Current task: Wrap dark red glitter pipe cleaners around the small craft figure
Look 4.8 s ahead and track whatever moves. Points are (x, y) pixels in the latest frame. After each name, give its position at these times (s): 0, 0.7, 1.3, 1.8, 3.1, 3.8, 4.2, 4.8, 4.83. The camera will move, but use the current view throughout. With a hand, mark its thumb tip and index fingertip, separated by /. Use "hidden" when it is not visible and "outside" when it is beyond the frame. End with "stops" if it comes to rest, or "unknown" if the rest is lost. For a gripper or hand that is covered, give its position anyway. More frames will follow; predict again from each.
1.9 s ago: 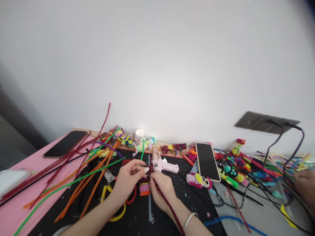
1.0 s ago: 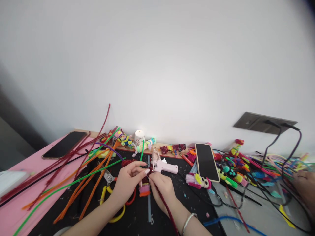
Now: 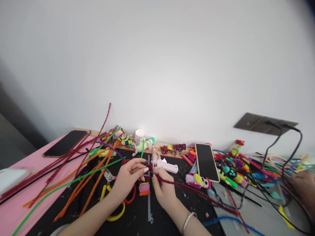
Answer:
dark red glitter pipe cleaner with coiled end: (185, 186) (189, 178) (189, 176) stops
left hand: (148, 168)/(146, 162) (148, 167)/(147, 161) (145, 161)/(139, 167) (146, 161)/(139, 160) (143, 160)/(141, 160) (145, 161)/(141, 163) (144, 162)/(140, 164) (143, 161)/(141, 161) (143, 161)/(141, 161)

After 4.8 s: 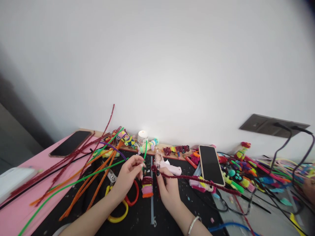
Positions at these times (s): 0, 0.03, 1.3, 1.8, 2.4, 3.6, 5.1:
dark red glitter pipe cleaner with coiled end: (192, 178) (192, 178) (160, 197) (167, 196) (168, 197) (180, 200) (170, 175)
left hand: (146, 163)/(144, 162) (146, 163)/(144, 162) (152, 169)/(149, 166) (154, 173)/(151, 170) (154, 175)/(152, 174) (151, 172)/(150, 171) (151, 186)/(153, 179)
right hand: (159, 172)/(155, 178) (159, 172)/(155, 177) (154, 178)/(154, 178) (159, 174)/(154, 175) (161, 172)/(156, 178) (160, 171)/(157, 179) (163, 172)/(163, 181)

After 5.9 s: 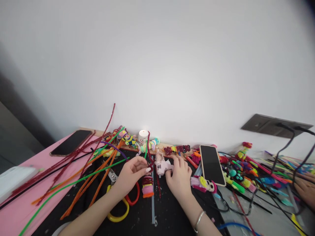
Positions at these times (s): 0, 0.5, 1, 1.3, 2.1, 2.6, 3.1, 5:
dark red glitter pipe cleaner with coiled end: (148, 148) (134, 143) (132, 144) (133, 146) (134, 143) (132, 143) (134, 142) (128, 147)
pale pink hot glue gun: (164, 165) (168, 162) (170, 160) (171, 160) (167, 163) (167, 163) (167, 162) hidden
thin dark red glitter pipe cleaner: (159, 186) (161, 176) (162, 196) (163, 210) stops
left hand: (150, 169)/(146, 167) (146, 163)/(143, 159) (147, 161)/(144, 159) (147, 161)/(144, 158) (147, 161)/(144, 159) (147, 161)/(145, 159) (147, 161)/(145, 159) (143, 158)/(140, 156)

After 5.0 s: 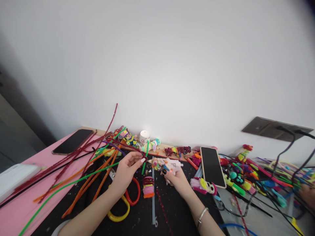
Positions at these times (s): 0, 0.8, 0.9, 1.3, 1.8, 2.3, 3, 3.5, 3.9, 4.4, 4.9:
dark red glitter pipe cleaner with coiled end: (129, 147) (128, 147) (128, 147) (131, 145) (135, 142) (141, 142) (143, 144) stops
left hand: (145, 158)/(141, 156) (145, 158)/(142, 156) (145, 158)/(142, 157) (146, 160)/(143, 158) (146, 160)/(144, 159) (147, 161)/(146, 159) (148, 162)/(146, 160) stops

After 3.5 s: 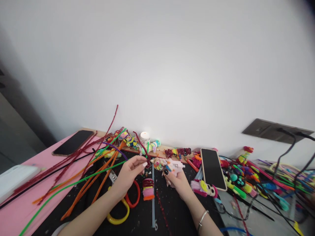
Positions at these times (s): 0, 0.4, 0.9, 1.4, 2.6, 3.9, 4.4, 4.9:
dark red glitter pipe cleaner with coiled end: (143, 146) (143, 146) (143, 146) (145, 146) (180, 163) (179, 203) (172, 206) (168, 204)
left hand: (148, 163)/(146, 161) (148, 163)/(146, 161) (148, 164)/(146, 162) (149, 165)/(147, 163) (152, 175)/(155, 178) (148, 167)/(147, 162) (150, 168)/(148, 163) (152, 169)/(147, 164)
right hand: (164, 170)/(165, 175) (165, 169)/(167, 176) (166, 169)/(168, 175) (166, 168)/(165, 165) (163, 172)/(166, 178) (156, 183)/(156, 192) (155, 185)/(152, 191) (154, 184)/(149, 190)

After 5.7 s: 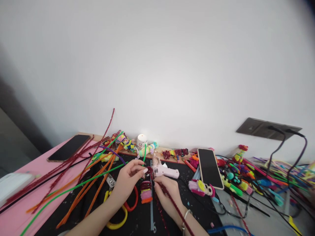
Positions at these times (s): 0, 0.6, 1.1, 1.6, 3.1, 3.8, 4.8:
dark red glitter pipe cleaner with coiled end: (173, 203) (180, 171) (181, 172) (181, 175) (180, 190) (181, 186) (181, 186)
left hand: (147, 169)/(144, 166) (150, 176)/(150, 172) (151, 177)/(149, 173) (151, 175)/(148, 173) stops
right hand: (156, 181)/(152, 187) (160, 174)/(158, 181) (161, 174)/(158, 180) (160, 175)/(157, 180) (157, 180)/(152, 184) stops

